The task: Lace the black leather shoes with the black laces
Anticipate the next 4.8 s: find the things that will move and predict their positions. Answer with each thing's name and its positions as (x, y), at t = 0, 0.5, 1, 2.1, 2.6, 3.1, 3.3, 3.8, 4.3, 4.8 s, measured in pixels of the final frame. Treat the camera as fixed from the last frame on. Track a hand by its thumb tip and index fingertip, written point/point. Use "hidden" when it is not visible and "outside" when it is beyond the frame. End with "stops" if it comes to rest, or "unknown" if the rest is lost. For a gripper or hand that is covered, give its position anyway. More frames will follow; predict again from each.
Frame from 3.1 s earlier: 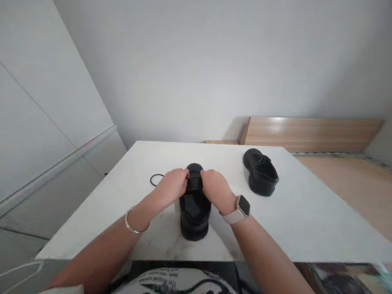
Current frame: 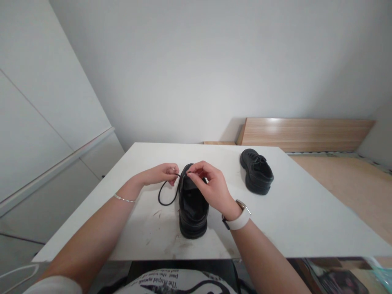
black shoelace: (173, 186) (173, 171) (187, 156) (170, 126) (198, 114) (198, 113) (202, 103) (192, 138) (192, 175) (193, 174)
left hand: (182, 177)/(177, 177) (162, 178)/(164, 176) (181, 152)/(180, 134) (208, 182)/(205, 178) (209, 145)/(202, 127) (220, 100)/(204, 118) (223, 113)/(210, 108) (192, 93)/(203, 101) (110, 133)/(118, 134) (139, 151)/(138, 150)
right hand: (189, 173)/(188, 173) (197, 165)/(197, 166) (199, 157)/(199, 158) unknown

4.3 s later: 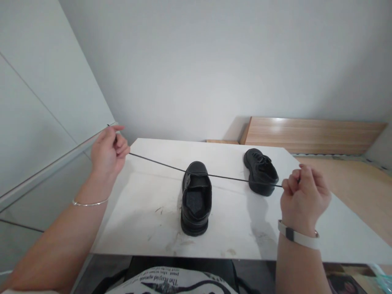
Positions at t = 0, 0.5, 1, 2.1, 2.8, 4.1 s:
left hand: (114, 127)/(122, 129) (142, 146)/(141, 146) (187, 177)/(189, 179) (188, 178)/(193, 180) (172, 113)/(169, 116) (155, 148)/(155, 149)
right hand: (300, 165)/(301, 169) (247, 174)/(245, 171) (213, 178)/(211, 180) (210, 181)/(204, 178) (221, 131)/(222, 131) (253, 156)/(251, 158)

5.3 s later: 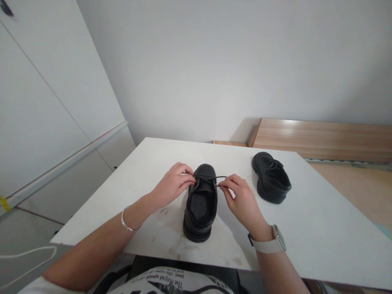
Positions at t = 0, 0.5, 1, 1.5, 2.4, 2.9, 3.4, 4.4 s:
black shoelace: (205, 178) (208, 180) (205, 181) (206, 178) (212, 169) (205, 181) stops
left hand: (193, 182)/(196, 184) (200, 188)/(201, 180) (196, 184)/(198, 188) (200, 148)/(200, 149) (214, 164)/(214, 156) (174, 161)/(175, 161) (190, 184)/(192, 186) (199, 191)/(201, 185)
right hand: (223, 187)/(218, 188) (221, 187)/(212, 184) (216, 189)/(211, 190) (226, 155)/(220, 158) (217, 165)/(217, 164) (252, 172)/(254, 174) (223, 192)/(221, 193) (213, 194)/(208, 184)

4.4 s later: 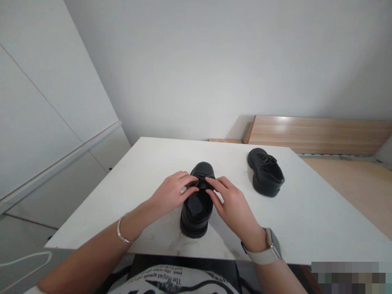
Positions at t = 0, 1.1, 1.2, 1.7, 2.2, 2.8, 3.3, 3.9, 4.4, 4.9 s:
left hand: (197, 188)/(198, 182) (210, 168)/(207, 169) (214, 174)/(210, 174) (209, 184)/(212, 188) (197, 181)/(204, 186) (198, 179)/(195, 178) (205, 186)/(207, 185) (208, 189)/(207, 190) (200, 187)/(205, 188) (202, 186)/(205, 189)
right hand: (210, 190)/(205, 181) (210, 168)/(207, 170) (210, 169)/(207, 170) (207, 172)/(199, 174) (206, 178)/(204, 180) (211, 179)/(211, 182) (208, 180)/(209, 179) (205, 182)/(201, 184) (207, 181)/(201, 180) (204, 180)/(199, 181)

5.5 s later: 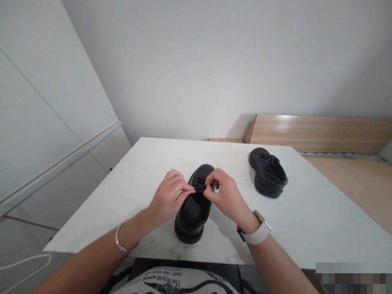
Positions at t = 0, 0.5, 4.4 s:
black leather shoe: (194, 204) (199, 200) (244, 164)
black shoelace: (200, 185) (244, 153) (244, 153)
left hand: (194, 187)/(194, 192) (188, 190)/(189, 185) unknown
right hand: (210, 187)/(207, 186) (182, 230)/(192, 226) unknown

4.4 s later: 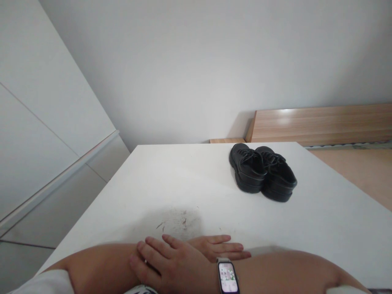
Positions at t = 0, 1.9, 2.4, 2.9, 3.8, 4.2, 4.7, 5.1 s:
black leather shoe: (247, 169) (247, 169) (247, 169) (247, 169) (191, 192) (184, 204) stops
black shoelace: (245, 155) (245, 155) (245, 155) (245, 155) (245, 155) (183, 184) (183, 184) (190, 185)

